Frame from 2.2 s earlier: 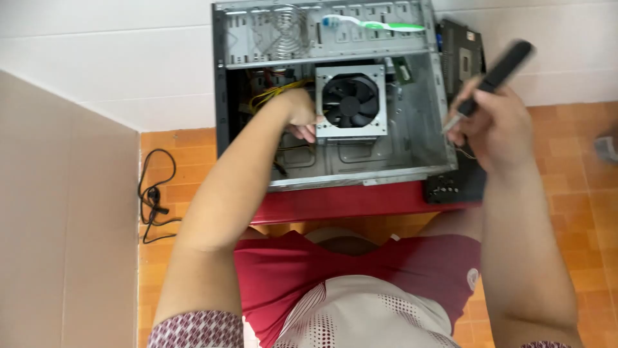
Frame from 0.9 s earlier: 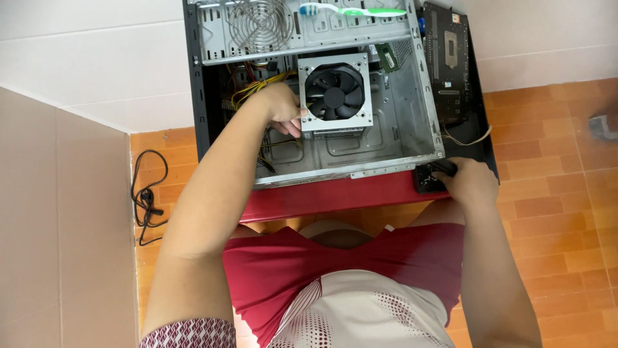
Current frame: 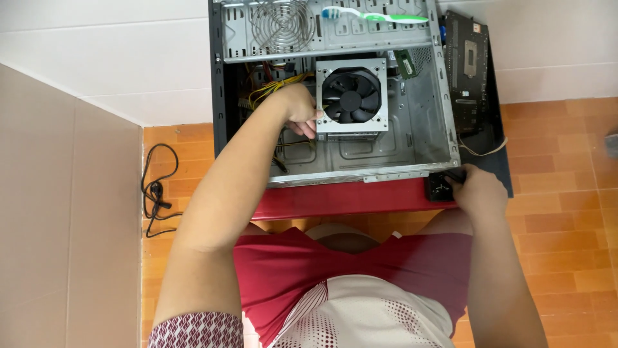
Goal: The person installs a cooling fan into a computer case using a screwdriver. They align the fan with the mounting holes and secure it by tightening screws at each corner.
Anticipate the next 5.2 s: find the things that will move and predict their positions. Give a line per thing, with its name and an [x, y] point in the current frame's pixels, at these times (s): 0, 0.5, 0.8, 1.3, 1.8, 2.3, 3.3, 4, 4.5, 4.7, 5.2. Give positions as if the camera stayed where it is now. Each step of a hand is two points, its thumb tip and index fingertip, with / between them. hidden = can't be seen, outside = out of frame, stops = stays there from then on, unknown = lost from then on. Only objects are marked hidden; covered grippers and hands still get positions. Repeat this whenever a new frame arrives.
black-handled screwdriver: [454, 176] [542, 113] [434, 86] [328, 102] [326, 110] [324, 110] [327, 110] [328, 108] stops
left hand: [324, 113]/[312, 106] [326, 112]/[313, 129] [326, 112]/[314, 132] [324, 112]/[314, 114] stops
right hand: [449, 182]/[459, 173] [513, 120]/[515, 121] [407, 108]/[415, 117] [318, 120]/[320, 113] [320, 127]/[321, 116] [320, 124]/[320, 116] [319, 124]/[323, 111] [320, 122]/[322, 108] stops

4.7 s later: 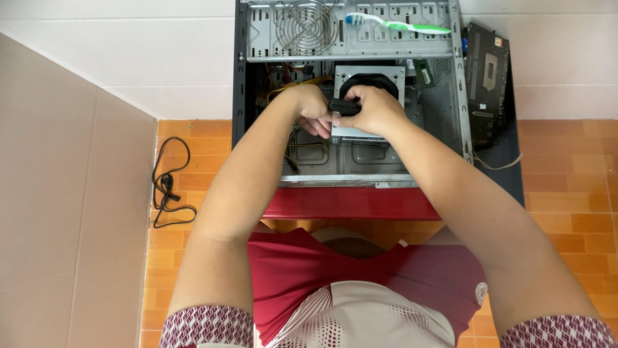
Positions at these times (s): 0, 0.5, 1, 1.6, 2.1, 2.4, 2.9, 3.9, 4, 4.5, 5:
black-handled screwdriver: [346, 107] [345, 107] [362, 86] [354, 107] [352, 107] [351, 104] [342, 114] [344, 109] stops
right hand: [336, 124]/[343, 107] [335, 128]/[342, 109] [344, 90]/[346, 98] [337, 112]/[342, 118] [335, 111]/[341, 116] [331, 109]/[340, 114] [326, 116]/[324, 112] [324, 110]/[323, 92] [332, 105]/[320, 85] [339, 101]/[321, 84] [334, 105]/[325, 93]

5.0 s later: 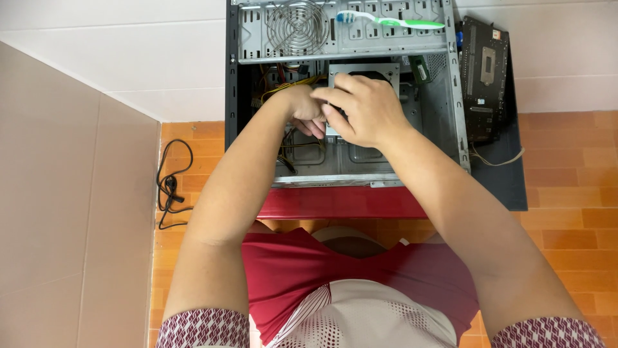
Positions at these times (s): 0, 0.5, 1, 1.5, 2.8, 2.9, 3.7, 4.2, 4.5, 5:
right hand: [325, 106]/[315, 94] [318, 112]/[314, 98] [330, 100]/[313, 88] [335, 100]/[319, 83] [320, 107]/[300, 83] [316, 110]/[298, 86] [322, 106]/[308, 82] [320, 108]/[310, 86] [325, 102]/[312, 77] [330, 100]/[314, 85]

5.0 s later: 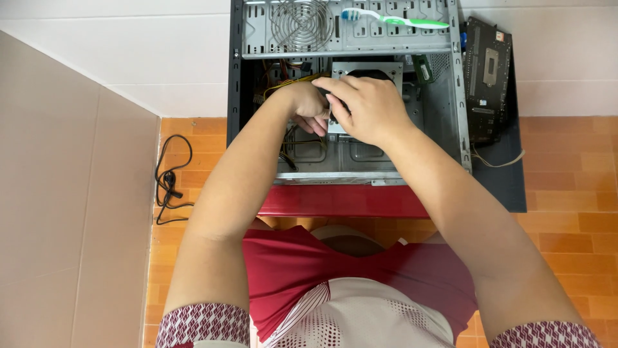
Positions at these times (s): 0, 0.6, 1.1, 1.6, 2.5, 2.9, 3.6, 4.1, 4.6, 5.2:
right hand: [333, 96]/[317, 81] [331, 95]/[315, 80] [335, 92]/[316, 77] [332, 93]/[316, 75] [332, 102]/[317, 79] [329, 97]/[320, 86] [323, 121]/[325, 112] [322, 102]/[333, 103] [325, 115]/[325, 108] [322, 109]/[322, 106]

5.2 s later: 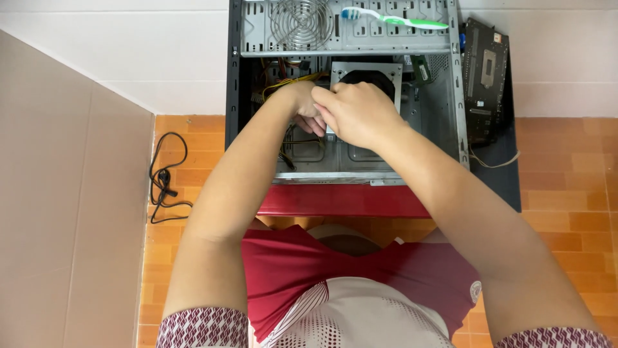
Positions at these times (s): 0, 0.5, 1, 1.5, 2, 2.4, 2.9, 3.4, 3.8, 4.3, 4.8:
black-handled screwdriver: hidden hidden hidden hidden hidden hidden [360, 101] [411, 73] [404, 78] [402, 81] [400, 81]
left hand: [329, 118]/[330, 119] [327, 118]/[331, 118] [331, 115]/[330, 121] [330, 117]/[329, 121] [329, 122]/[327, 128] [330, 118]/[329, 125] [337, 116]/[326, 115] [334, 116]/[323, 95] [341, 101]/[326, 72] [335, 113]/[319, 85] [341, 91]/[344, 67]
right hand: [321, 109]/[322, 106] [316, 112]/[320, 110] [330, 114]/[339, 113] [335, 112]/[342, 120] [336, 114]/[340, 119] [334, 111]/[340, 114] [359, 103]/[358, 96] [393, 79]/[402, 87] [388, 105]/[416, 80] [396, 112]/[398, 105] [394, 112]/[396, 94]

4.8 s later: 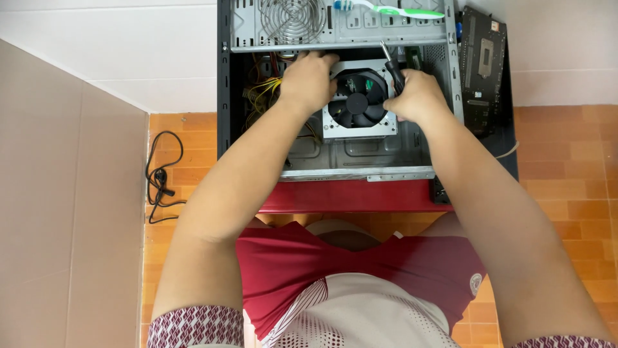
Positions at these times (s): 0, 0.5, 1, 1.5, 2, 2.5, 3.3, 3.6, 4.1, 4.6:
left hand: [333, 83]/[336, 58] [330, 74]/[331, 60] [321, 71]/[331, 63] [346, 76]/[341, 63] [342, 70]/[343, 59] [356, 88]/[352, 63] [368, 132]/[362, 131] [363, 130]/[360, 131] [332, 90]/[306, 69] [335, 88]/[314, 74]

